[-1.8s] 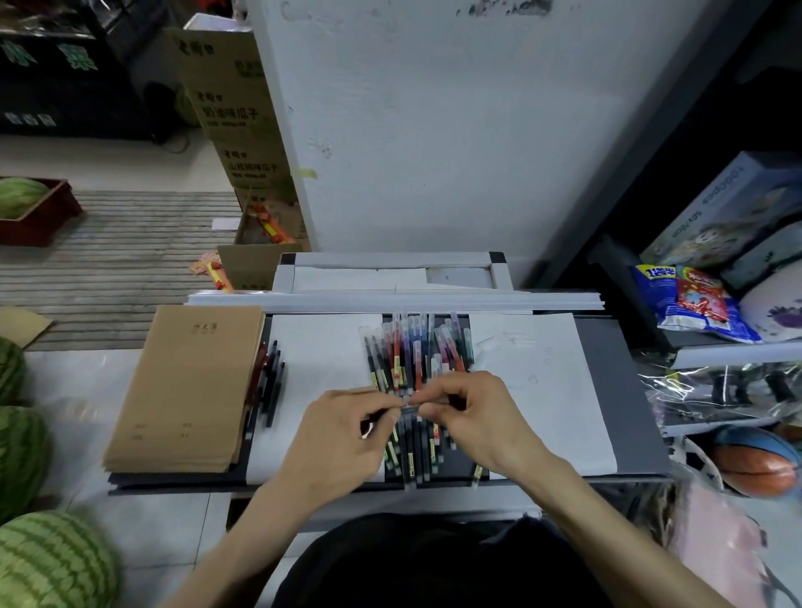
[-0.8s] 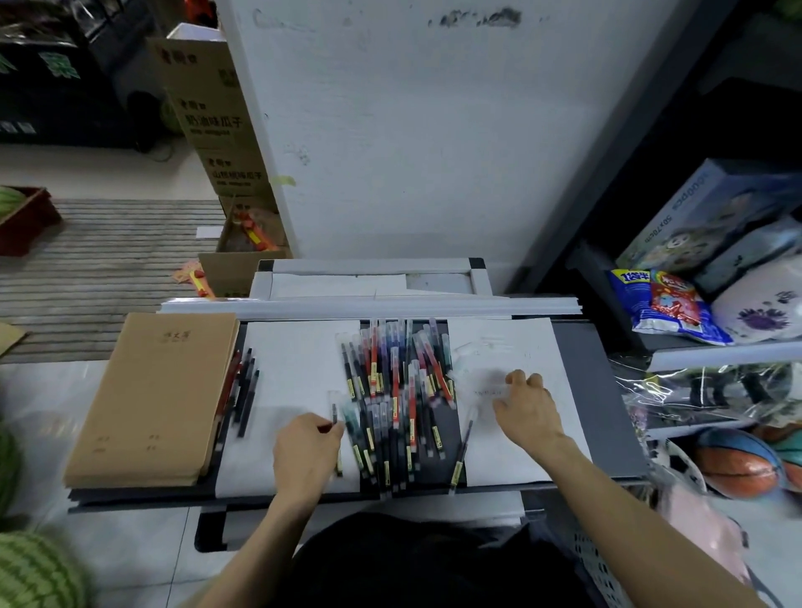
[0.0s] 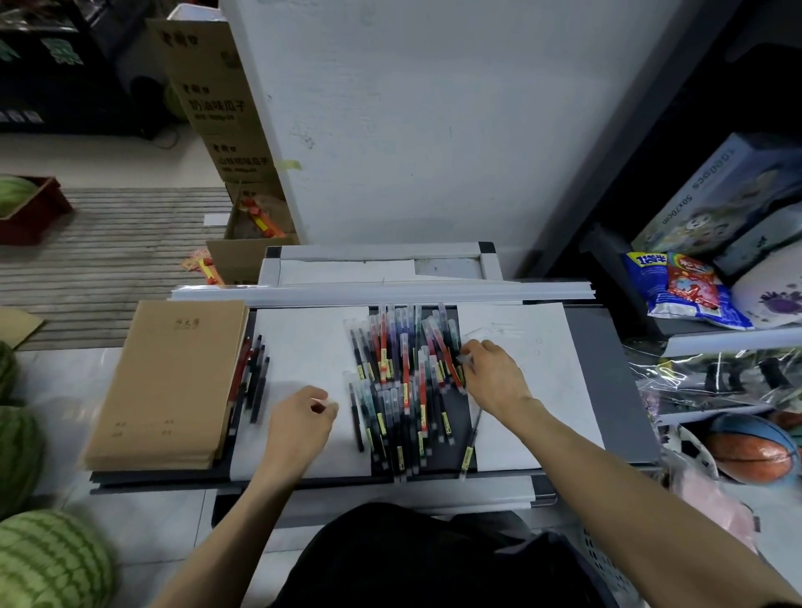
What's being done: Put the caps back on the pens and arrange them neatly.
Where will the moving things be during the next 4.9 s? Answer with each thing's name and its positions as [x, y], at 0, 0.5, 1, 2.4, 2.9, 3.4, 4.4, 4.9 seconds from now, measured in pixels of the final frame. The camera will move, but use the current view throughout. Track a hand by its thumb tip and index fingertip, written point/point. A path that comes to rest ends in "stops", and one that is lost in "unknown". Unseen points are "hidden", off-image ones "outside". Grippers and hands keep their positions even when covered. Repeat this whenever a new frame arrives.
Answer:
black gel pen: hidden [266, 367] [361, 394] [442, 409] [467, 404] hidden hidden hidden
clear pen cap: [465, 357] [454, 346] [426, 359] [462, 397] hidden hidden hidden hidden
clear pen cap: hidden hidden hidden hidden hidden hidden [461, 367] [417, 375]
left hand: [333, 402]/[327, 397] [261, 377]/[257, 392] [372, 389]/[383, 397] [453, 405]/[454, 415] [469, 415]/[471, 394] [483, 413]/[473, 397] [389, 385]/[389, 370] [257, 383]/[255, 376]
right hand: [474, 364]/[466, 356] [454, 351]/[455, 338] [442, 369]/[428, 358] [484, 367]/[484, 390] [530, 370]/[522, 373] [478, 347]/[475, 343] [467, 367]/[455, 357] [420, 376]/[407, 366]

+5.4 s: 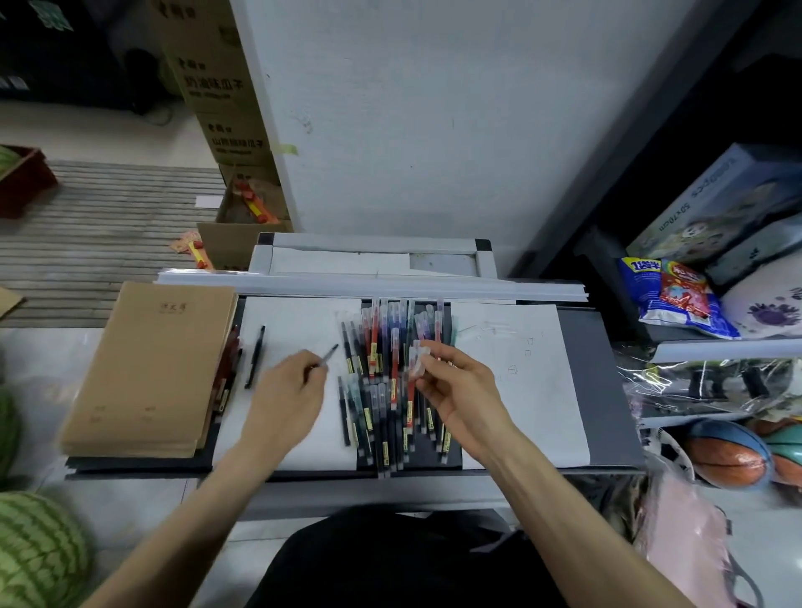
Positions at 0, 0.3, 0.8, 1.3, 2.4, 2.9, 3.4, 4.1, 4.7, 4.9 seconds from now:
black gel pen: [320, 362] [376, 390] [366, 392] [363, 401] [323, 407] stops
black gel pen: [256, 357] [256, 357] [256, 357] [256, 357] [261, 344] [302, 353] [372, 388] [376, 402] [307, 352] [319, 330]
clear pen cap: [419, 360] [416, 363] [398, 373] [389, 360] [325, 375] stops
clear pen cap: hidden hidden hidden hidden hidden [438, 359] [411, 368] [400, 386] [319, 316] [305, 300]
left hand: [318, 368]/[327, 375] [380, 386]/[391, 405] [375, 385]/[390, 413] [376, 380]/[386, 394] [263, 360]/[260, 353] [301, 357]/[305, 364] [377, 379]/[385, 404] [382, 393]/[388, 424] [319, 334]/[323, 341] [319, 317]/[317, 322]
right hand: [423, 362]/[418, 346] [428, 356]/[411, 345] [408, 371]/[390, 361] [423, 363]/[411, 360] [478, 350]/[474, 329] [439, 360]/[438, 351] [423, 358]/[414, 347] [404, 379]/[394, 366] [477, 360]/[474, 339] [513, 347]/[506, 321]

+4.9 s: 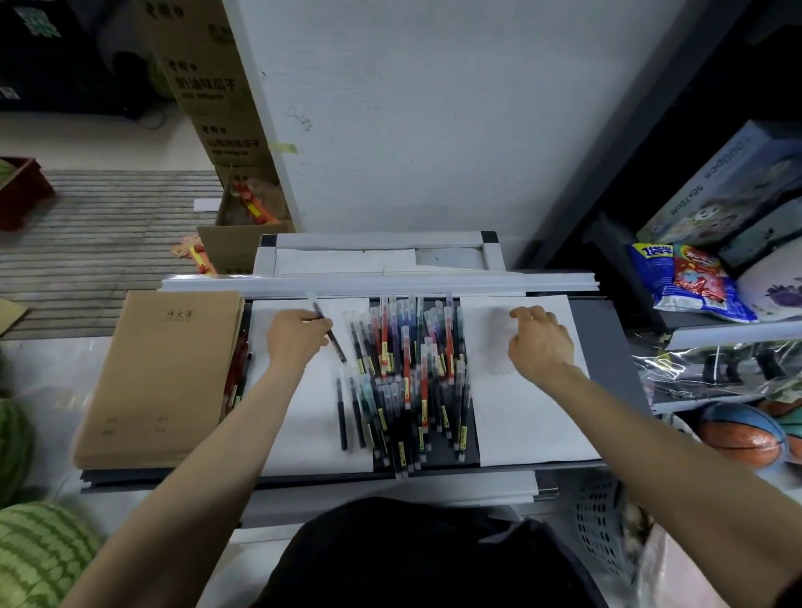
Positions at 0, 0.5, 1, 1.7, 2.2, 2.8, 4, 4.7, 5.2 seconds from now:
black gel pen: [330, 332] [348, 337] stops
black gel pen: hidden hidden [240, 341] [285, 373] [377, 416] [391, 440] [430, 378] hidden hidden
red gel pen: hidden hidden hidden hidden hidden hidden [249, 377] [249, 377] [249, 358]
clear pen cap: [313, 302] [341, 307] [339, 309] [339, 309] [339, 309] [339, 309] hidden hidden hidden
clear pen cap: hidden hidden [466, 366] [433, 373] [419, 372] [415, 398] hidden hidden hidden
left hand: [328, 319]/[326, 324] [351, 318]/[335, 321] [251, 377]/[246, 356] [289, 377]/[298, 374] [377, 408]/[404, 423] [397, 422]/[411, 450] [449, 380]/[431, 407] [393, 377]/[388, 389] [245, 390]/[242, 395]
right hand: [526, 340]/[517, 314] [519, 340]/[514, 330] [468, 363]/[464, 354] [425, 381]/[428, 360] [425, 364]/[417, 353] [417, 390]/[416, 379] [532, 371]/[527, 358] [477, 357]/[479, 344] [476, 359]/[466, 350]

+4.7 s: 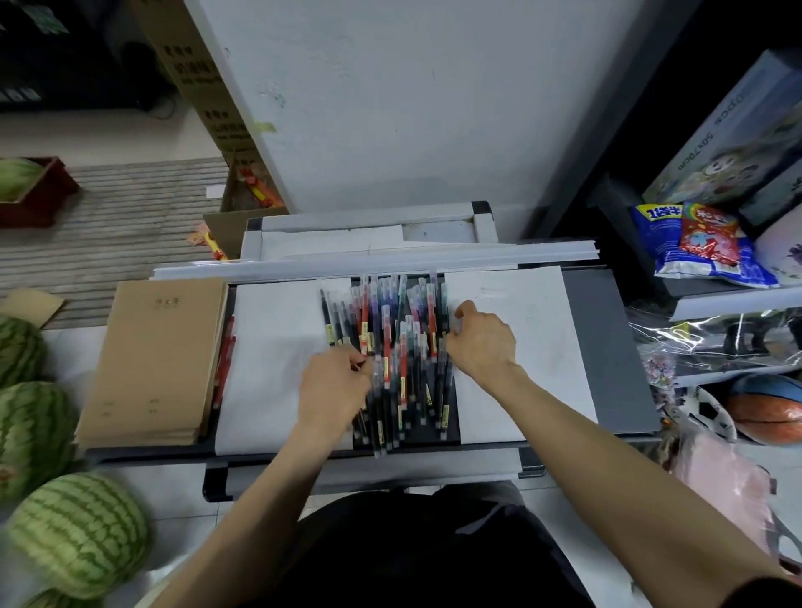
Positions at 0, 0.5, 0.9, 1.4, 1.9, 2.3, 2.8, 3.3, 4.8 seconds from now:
red gel pen: [224, 361] [225, 342] [245, 357] [335, 385] [351, 401] [349, 390] [325, 392] [316, 403] [320, 398]
red gel pen: hidden hidden hidden [208, 356] [208, 356] [208, 356] [208, 356] [208, 356] [308, 361]
clear pen cap: [454, 323] [443, 333] [418, 346] [406, 355] [381, 390] [367, 377] [324, 369] [314, 368] hidden
left hand: [367, 357]/[364, 369] [227, 372]/[224, 378] [244, 373]/[240, 378] [346, 384]/[354, 389] [359, 395]/[367, 398] [358, 386]/[363, 398] [331, 380]/[318, 411] [321, 372]/[306, 400] [295, 365]/[313, 383]
right hand: [458, 335]/[461, 320] [450, 336]/[439, 328] [423, 353]/[414, 342] [395, 359]/[390, 353] [376, 394]/[374, 394] [379, 363]/[375, 374] [496, 310]/[484, 283] [498, 313]/[488, 296] [377, 356]/[365, 343]

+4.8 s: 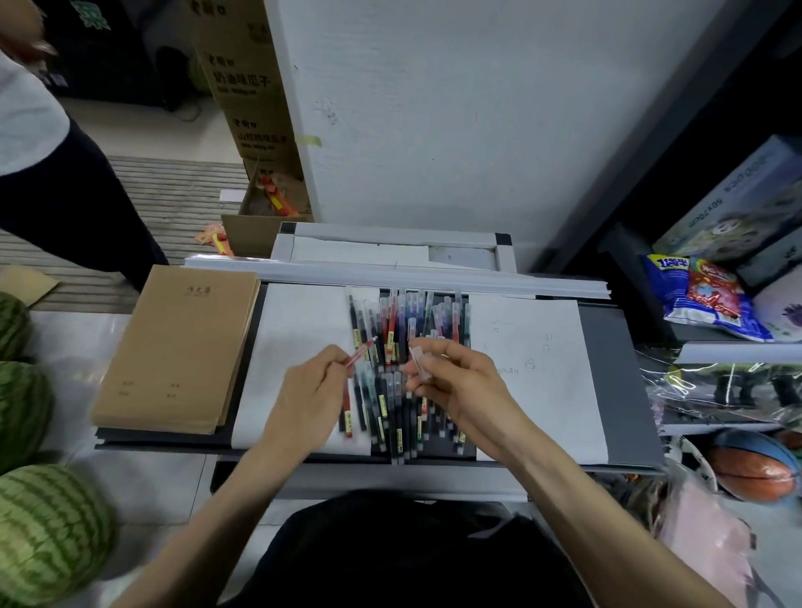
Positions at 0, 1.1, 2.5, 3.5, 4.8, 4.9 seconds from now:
red gel pen: [355, 357] [392, 385] [482, 404] [474, 399] hidden hidden
clear pen cap: [419, 364] [414, 386] [494, 374] [478, 371] hidden hidden
left hand: [337, 361]/[352, 380] [391, 382]/[387, 408] [364, 403]/[372, 410] [348, 408]/[333, 394] [395, 415]/[343, 396] [389, 415]/[348, 397]
right hand: [422, 359]/[409, 347] [413, 384]/[411, 398] [482, 364]/[489, 396] [472, 402]/[491, 413] [439, 408]/[486, 391] [442, 409]/[484, 389]

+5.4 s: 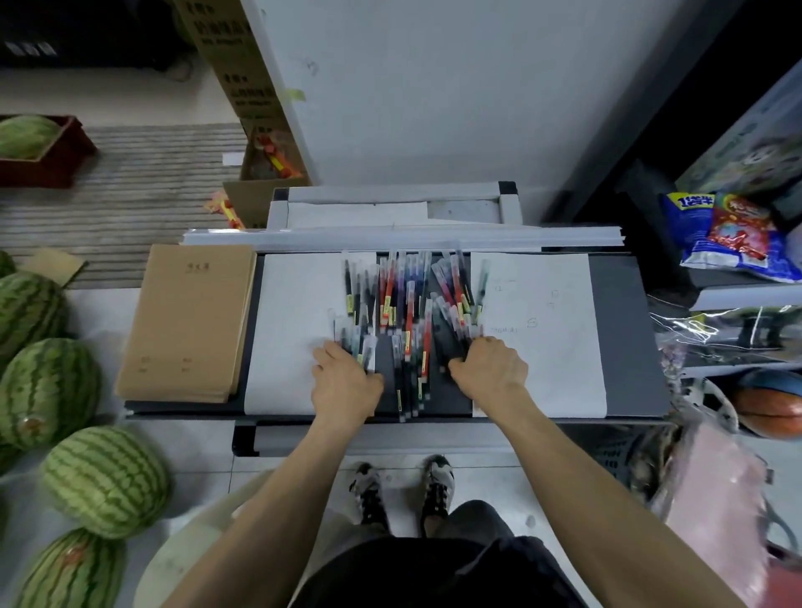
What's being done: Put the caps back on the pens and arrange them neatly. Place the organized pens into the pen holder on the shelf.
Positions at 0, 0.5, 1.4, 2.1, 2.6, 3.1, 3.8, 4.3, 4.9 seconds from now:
bunch of capped pens: [355, 347] [339, 348] [330, 366] [441, 331] [495, 326] [504, 337] [492, 323] [560, 327] outside
bunch of capped pens: [469, 338] [482, 346] [501, 365] [514, 332] [566, 331] [557, 342] [570, 325] [648, 375] outside
left hand: [376, 376]/[337, 354] [345, 358]/[329, 360] [341, 369]/[340, 382] [462, 330]/[460, 347] [510, 316]/[511, 319] [512, 326]/[506, 333] [500, 320]/[503, 327] [582, 340]/[565, 341] outside
right hand: [461, 359]/[475, 360] [480, 359]/[491, 363] [487, 371]/[490, 389] [496, 335]/[503, 355] [533, 315]/[552, 352] [531, 325]/[540, 348] [544, 311]/[559, 343] [616, 361]/[630, 388] outside

